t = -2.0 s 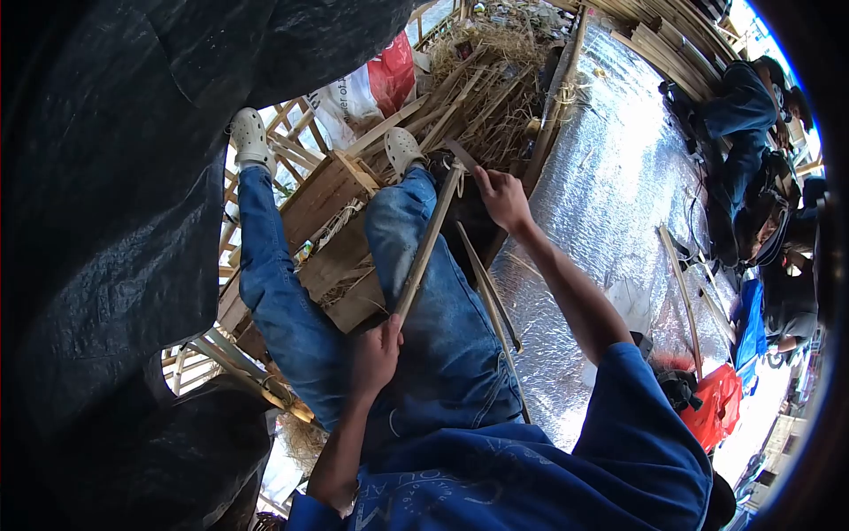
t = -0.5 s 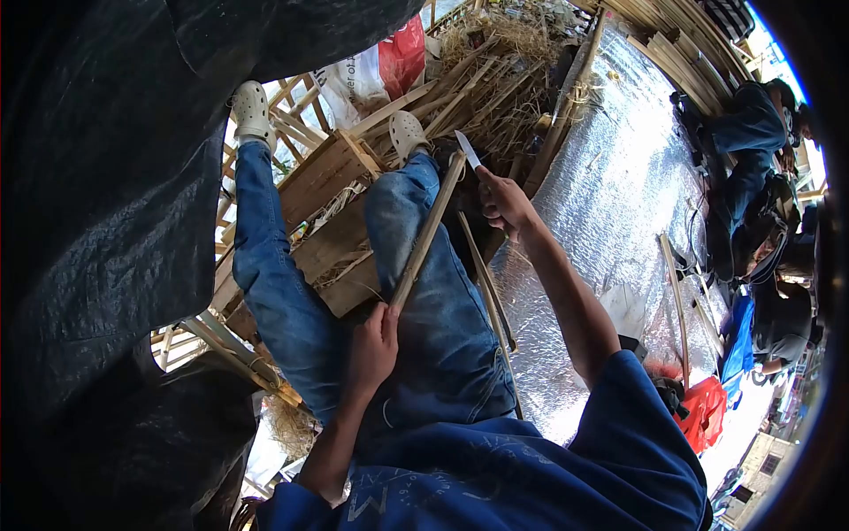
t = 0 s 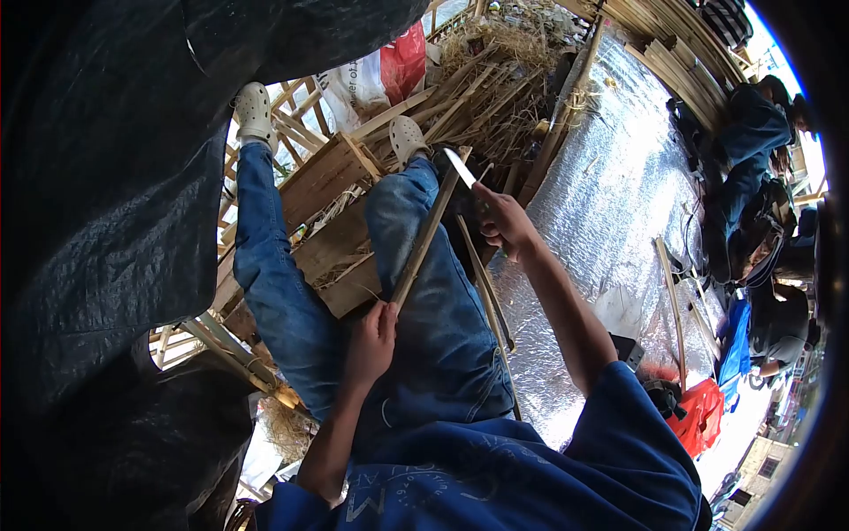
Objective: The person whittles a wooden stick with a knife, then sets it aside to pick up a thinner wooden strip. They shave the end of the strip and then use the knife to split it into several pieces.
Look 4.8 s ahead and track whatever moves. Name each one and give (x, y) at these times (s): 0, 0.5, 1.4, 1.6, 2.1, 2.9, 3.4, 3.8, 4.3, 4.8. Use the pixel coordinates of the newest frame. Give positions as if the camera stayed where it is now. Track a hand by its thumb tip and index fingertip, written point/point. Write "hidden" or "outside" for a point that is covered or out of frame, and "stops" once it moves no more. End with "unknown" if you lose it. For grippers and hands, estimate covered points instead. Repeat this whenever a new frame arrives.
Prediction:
wooden stick: (427, 232) (422, 235) (447, 217) (446, 222) (445, 219) (442, 221) (437, 211) (439, 216) stops
green-handled knife: (468, 177) (459, 157) (446, 262) (442, 276) (484, 175) (444, 217) (432, 238) (421, 253) (425, 253) (466, 165)
left hand: (393, 303)/(392, 322) (390, 302)/(389, 319) (406, 289)/(403, 308) (403, 302)/(398, 321) (408, 296)/(402, 319) (409, 293)/(402, 315) (404, 285)/(398, 307) (405, 292)/(400, 311) (404, 294)/(398, 316) (403, 295)/(398, 318)
right hand: (479, 179)/(487, 208) (469, 160)/(476, 186) (469, 277)/(471, 270) (465, 288)/(465, 283) (498, 188)/(504, 203) (467, 224)/(469, 236) (461, 242)/(462, 242) (457, 251)/(457, 253) (459, 255)/(457, 257) (488, 190)/(491, 199)

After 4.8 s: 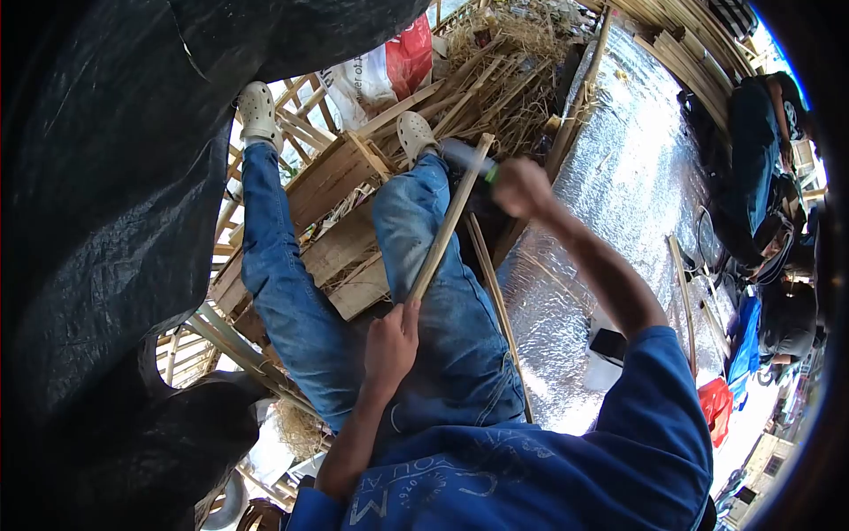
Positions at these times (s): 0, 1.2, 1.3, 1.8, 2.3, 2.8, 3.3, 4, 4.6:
wooden stick: (448, 223) (442, 227) (446, 225) (454, 204) (453, 208) (456, 213) (460, 213) (449, 210) (445, 207)
green-handled knife: (478, 163) (481, 173) (495, 161) (443, 259) (446, 228) (487, 149) (472, 153) (458, 211) (451, 243)
right hand: (501, 189)/(504, 199) (499, 200)/(502, 208) (510, 183)/(514, 192) (469, 261)/(474, 268) (480, 237)/(480, 241) (505, 169)/(507, 175) (494, 169)/(496, 179) (486, 218)/(490, 225) (480, 234)/(485, 238)

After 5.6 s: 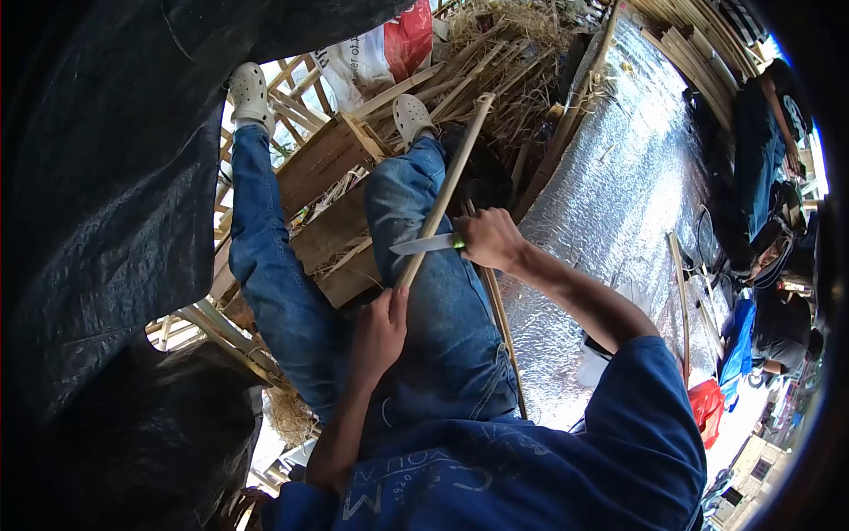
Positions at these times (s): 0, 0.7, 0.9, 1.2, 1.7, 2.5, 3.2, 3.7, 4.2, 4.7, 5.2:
wooden stick: (444, 194) (437, 199) (441, 197) (441, 206) (441, 214) (446, 230) (449, 236) (456, 239) (476, 245) (474, 255) (462, 304)
green-handled knife: (438, 243) (478, 152) (471, 184) (495, 143) (467, 147) (496, 158) (490, 154) (526, 132) (552, 146) (574, 216) (571, 218)
left hand: (405, 288)/(399, 310) (400, 289)/(396, 308) (402, 290)/(398, 311) (399, 300)/(393, 320) (396, 318)/(391, 339) (401, 338)/(394, 357) (406, 343)/(396, 358) (403, 349)/(393, 364) (384, 381)/(389, 400) (446, 309)/(461, 312) (446, 337)/(458, 322)
right hand: (462, 238)/(463, 238) (490, 178)/(496, 189) (493, 205)/(495, 208) (512, 147)/(517, 164) (492, 171)/(494, 176) (521, 179)/(517, 183) (514, 171)/(516, 185) (542, 149)/(547, 164) (539, 143)/(513, 164) (507, 233)/(487, 257) (495, 256)/(478, 262)

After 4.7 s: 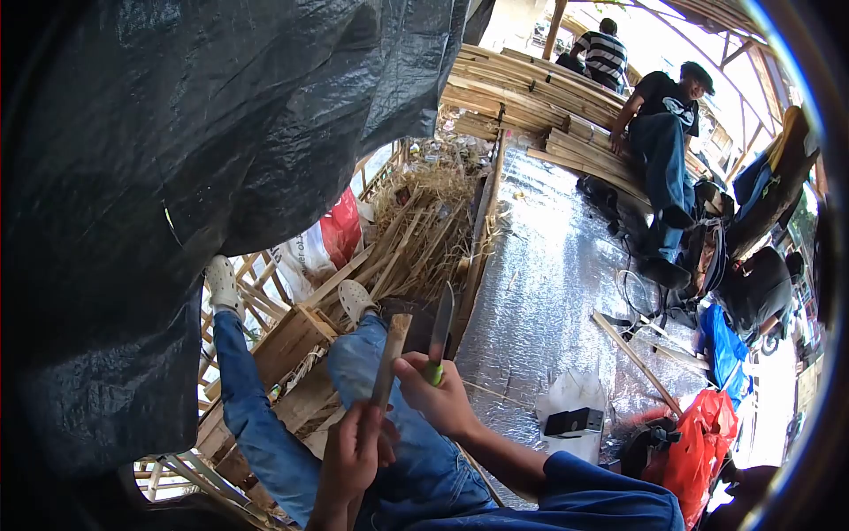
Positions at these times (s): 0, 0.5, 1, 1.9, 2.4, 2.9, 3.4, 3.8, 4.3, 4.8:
wooden stick: (385, 378) (391, 412) (382, 420) (389, 387) (392, 380) (390, 378) (388, 377) (388, 376) (386, 383) (389, 385)
green-handled knife: (439, 340) (441, 342) (435, 340) (404, 378) (398, 370) (397, 365) (397, 362) (411, 378) (381, 381) (397, 378)
left hand: (374, 411)/(390, 416) (386, 435)/(395, 428) (377, 444)/(387, 432) (389, 390)/(400, 395) (395, 377)/(395, 395) (387, 375)/(396, 396) (383, 375)/(393, 394) (389, 375)/(396, 387) (373, 375)/(391, 395) (387, 380)/(401, 376)
right hand: (398, 361)/(394, 378) (400, 377)/(394, 385) (435, 363)/(421, 366) (415, 391)/(425, 390) (407, 375)/(417, 385) (401, 369)/(405, 377) (403, 361)/(408, 370) (414, 390)/(424, 398) (400, 401)/(405, 383) (415, 394)/(412, 377)

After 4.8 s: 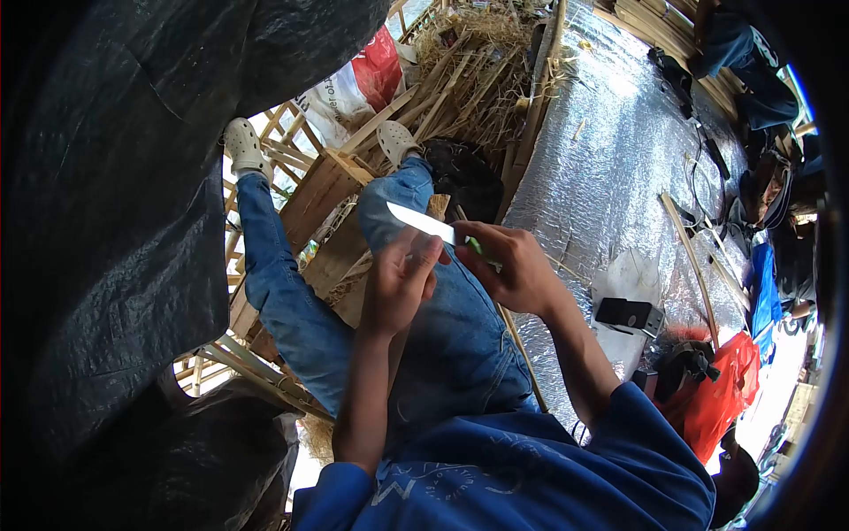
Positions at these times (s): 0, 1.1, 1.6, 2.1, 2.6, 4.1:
wooden stick: (428, 239) (435, 244) (435, 253) (441, 255) (443, 260) (448, 252)
green-handled knife: (439, 230) (435, 244) (437, 241) (450, 244) (453, 246) (547, 164)
left hand: (426, 232)/(445, 228) (428, 245)/(445, 272) (421, 242)/(447, 266) (433, 244)/(452, 264) (435, 246)/(454, 271) (439, 244)/(464, 256)
right hand: (462, 253)/(460, 230) (446, 264)/(449, 213) (450, 259)/(448, 199) (463, 258)/(455, 199) (463, 262)/(462, 203) (550, 185)/(549, 212)

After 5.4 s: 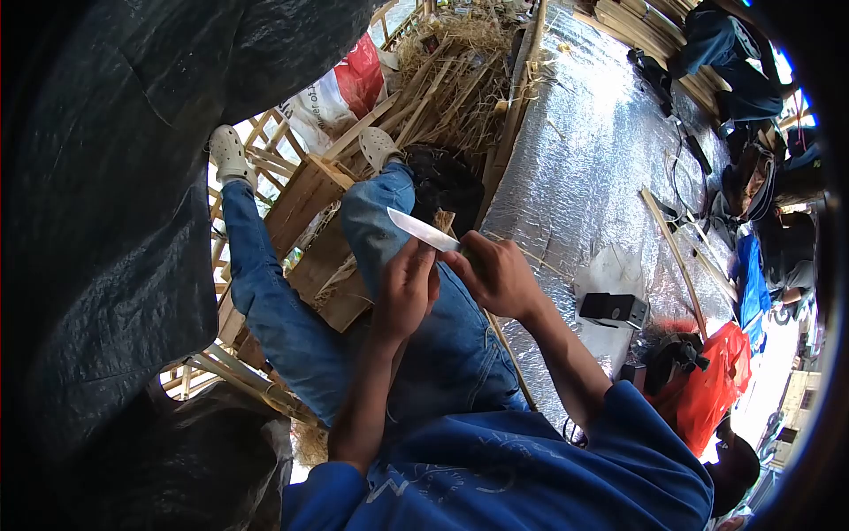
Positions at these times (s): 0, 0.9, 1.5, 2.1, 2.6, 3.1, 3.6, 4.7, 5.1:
green-handled knife: (434, 236) (448, 229) (446, 222) (445, 224) (451, 235) (433, 222) (431, 218) stops
left hand: (432, 241)/(445, 258) (432, 242)/(441, 272) (425, 241)/(432, 275) (416, 234)/(429, 264) (421, 242)/(439, 257) (422, 224)/(441, 242) (418, 216)/(436, 240) (414, 213)/(441, 242) (424, 215)/(448, 241)
right hand: (450, 255)/(467, 258) (447, 244)/(455, 251) (449, 234)/(458, 237) (454, 227)/(459, 226) (451, 249)/(459, 255) (465, 237)/(474, 245) (464, 233)/(470, 239) (460, 231)/(460, 248) (461, 235)/(458, 249)

